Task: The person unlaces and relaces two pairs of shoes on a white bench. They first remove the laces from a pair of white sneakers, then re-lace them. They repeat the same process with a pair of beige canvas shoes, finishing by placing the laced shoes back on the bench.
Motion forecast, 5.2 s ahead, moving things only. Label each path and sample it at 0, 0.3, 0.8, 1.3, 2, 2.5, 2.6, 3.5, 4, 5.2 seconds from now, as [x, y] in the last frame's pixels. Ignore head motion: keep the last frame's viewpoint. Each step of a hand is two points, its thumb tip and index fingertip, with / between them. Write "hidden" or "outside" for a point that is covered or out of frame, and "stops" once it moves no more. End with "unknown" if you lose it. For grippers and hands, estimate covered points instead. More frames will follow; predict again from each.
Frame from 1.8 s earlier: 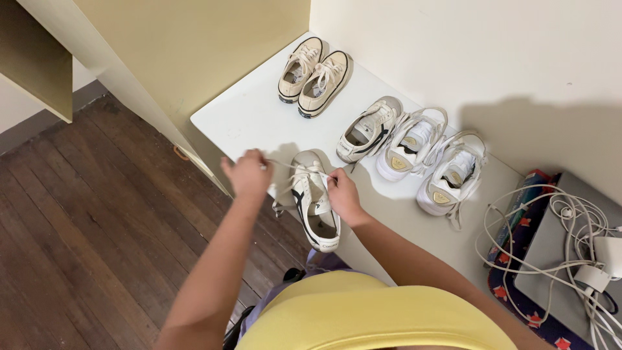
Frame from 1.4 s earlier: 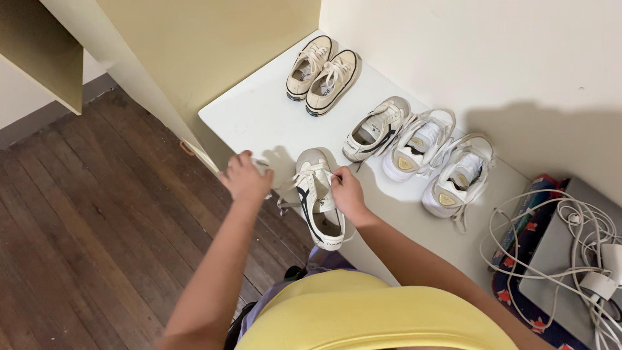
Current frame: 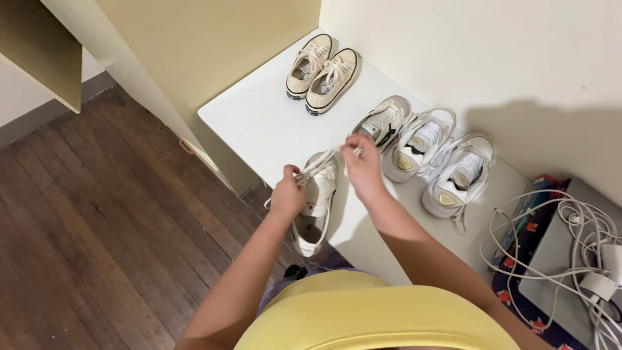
white sneaker with black stripes: [315, 202] [317, 203] [313, 206] [312, 195] [310, 197] [316, 195] [317, 194] [316, 182] [316, 178] [315, 171]
white shoelace: [326, 159] [338, 155] [313, 173] [331, 159] [308, 167] [339, 165] [354, 163] [351, 206] [351, 204] [360, 163]
left hand: [300, 187]/[295, 172] [302, 188]/[299, 171] [302, 189]/[299, 170] [294, 181]/[295, 161] [297, 183]/[296, 162] [300, 183]/[293, 159] [299, 184]/[294, 159] [334, 217]/[313, 193] [314, 211]/[309, 209] [353, 186]/[354, 180]
right hand: [344, 149]/[345, 148] [359, 133]/[370, 126] [321, 181]/[324, 177] [351, 155]/[356, 155] [315, 173]/[317, 171] [361, 160]/[357, 160] [379, 156]/[378, 159] [343, 184]/[346, 169] [350, 174]/[353, 173] [376, 128]/[368, 131]

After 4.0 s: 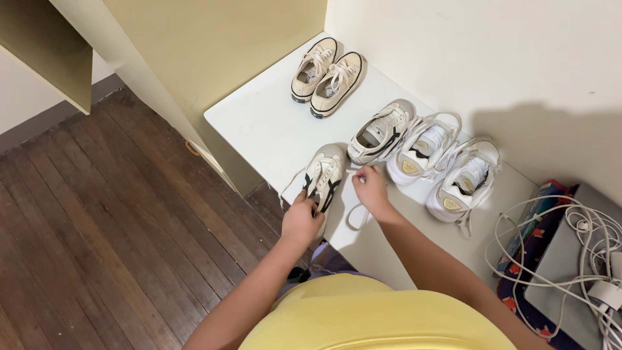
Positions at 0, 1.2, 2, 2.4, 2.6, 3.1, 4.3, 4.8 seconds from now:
white sneaker with black stripes: [322, 181] [322, 174] [322, 174] [322, 174] [322, 174] [322, 174] [324, 151] [348, 98]
white shoelace: [356, 206] [372, 165] [347, 161] [354, 142] [373, 154] [376, 144] [334, 170] [361, 103]
left hand: [318, 213]/[314, 211] [358, 189]/[360, 183] [330, 109]/[344, 115] [260, 130]/[267, 137] [297, 154]/[289, 152] [345, 159]/[350, 167] [307, 167]/[285, 158] [321, 120]/[313, 118]
right hand: [355, 176]/[358, 175] [383, 131]/[374, 134] [340, 174]/[333, 181] [406, 136]/[398, 152] [412, 124]/[409, 147] [414, 116]/[408, 134] [331, 166]/[337, 164] [351, 119]/[360, 118]

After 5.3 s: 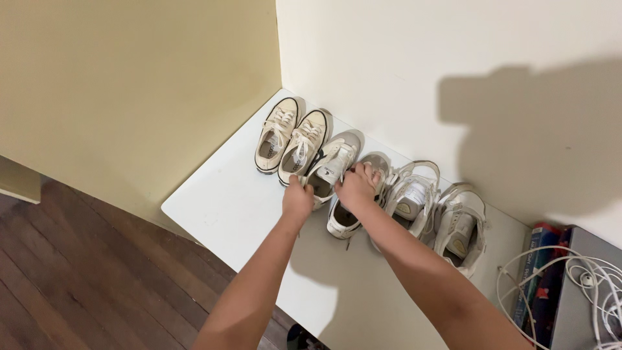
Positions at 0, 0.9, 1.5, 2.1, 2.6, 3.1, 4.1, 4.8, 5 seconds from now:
white sneaker with black stripes: [331, 168] [338, 149] [338, 149] [338, 149] [330, 150] [330, 156] [323, 208] stops
white shoelace: [342, 180] [358, 163] [361, 166] [351, 176] stops
beige canvas shoe: [302, 147] [302, 147] [302, 147] [302, 147] [312, 137] [309, 138] [299, 205] [310, 241] [309, 251]
cream shoelace: [304, 139] [304, 139] [304, 139] [304, 139] [304, 139] [304, 139] [304, 139] [317, 218] [318, 225]
left hand: [307, 185]/[297, 181] [356, 165]/[352, 159] [358, 169]/[355, 165] [322, 153]/[327, 144] [295, 174]/[293, 157] [286, 173]/[287, 157] [311, 286]/[314, 279] [299, 268]/[293, 255] [303, 266]/[301, 253]
right hand: [336, 184]/[346, 179] [363, 158]/[362, 166] [372, 156]/[364, 163] [365, 159]/[362, 164] [317, 165]/[319, 160] [316, 176]/[319, 170] [312, 241]/[317, 210] [325, 249]/[325, 241] [321, 256]/[324, 251]

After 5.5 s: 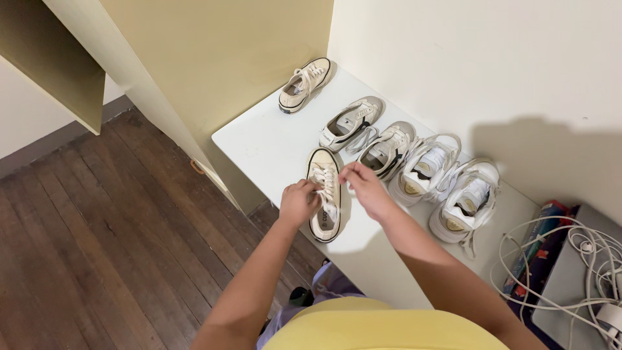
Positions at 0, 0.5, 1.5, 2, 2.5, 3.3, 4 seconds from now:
cream shoelace: [326, 185] [326, 183] [311, 185] [326, 186] [327, 191] [320, 188] [297, 191]
left hand: [320, 197]/[321, 187] [306, 186]/[307, 177] [253, 153]/[253, 153] [307, 196]/[304, 176] [325, 197]/[325, 190] [310, 194]/[304, 191] [253, 179]/[244, 180]
right hand: [346, 174]/[342, 177] [334, 191]/[338, 194] [338, 214]/[339, 216] [343, 205]/[344, 207] [346, 228]/[342, 230] [333, 192]/[334, 192] [336, 189]/[335, 188]

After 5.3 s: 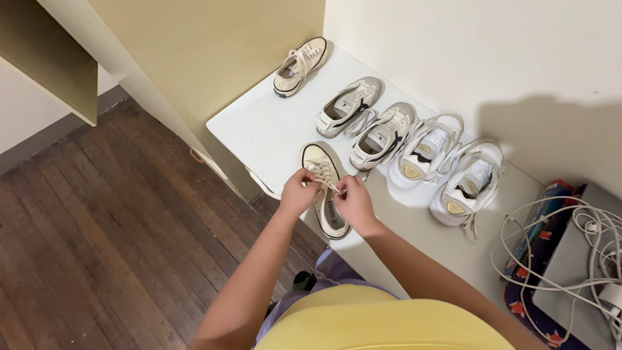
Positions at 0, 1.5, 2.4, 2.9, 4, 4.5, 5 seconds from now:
cream shoelace: [324, 178] [314, 170] [320, 173] [316, 177] stops
left hand: [316, 183]/[313, 180] [322, 191]/[319, 185] [322, 192]/[322, 182] [303, 178]/[297, 176] [312, 196]/[307, 193] stops
right hand: [335, 192]/[340, 186] [332, 197]/[336, 189] [334, 192]/[335, 188] [335, 190]/[337, 190] [334, 170]/[334, 168] [319, 197]/[315, 190] [325, 191]/[327, 188]

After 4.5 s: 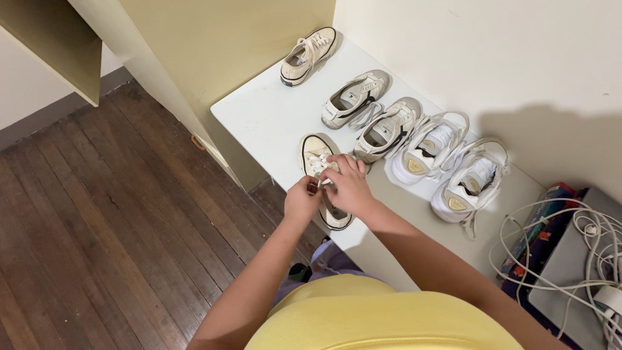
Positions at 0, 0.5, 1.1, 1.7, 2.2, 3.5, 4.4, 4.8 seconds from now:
cream shoelace: [321, 170] [323, 171] [325, 170] [336, 168] [324, 160] [326, 166] [310, 171] [293, 183]
left hand: [323, 190]/[318, 185] [323, 191]/[319, 185] [324, 192]/[319, 183] [325, 194]/[317, 182] [327, 181]/[327, 170] [323, 173]/[317, 162] [337, 177]/[334, 170] [259, 179]/[250, 175]
right hand: [328, 190]/[325, 182] [334, 184]/[336, 181] [338, 183]/[336, 174] [363, 159]/[369, 156] [340, 185]/[342, 179] [346, 182]/[346, 184] stops

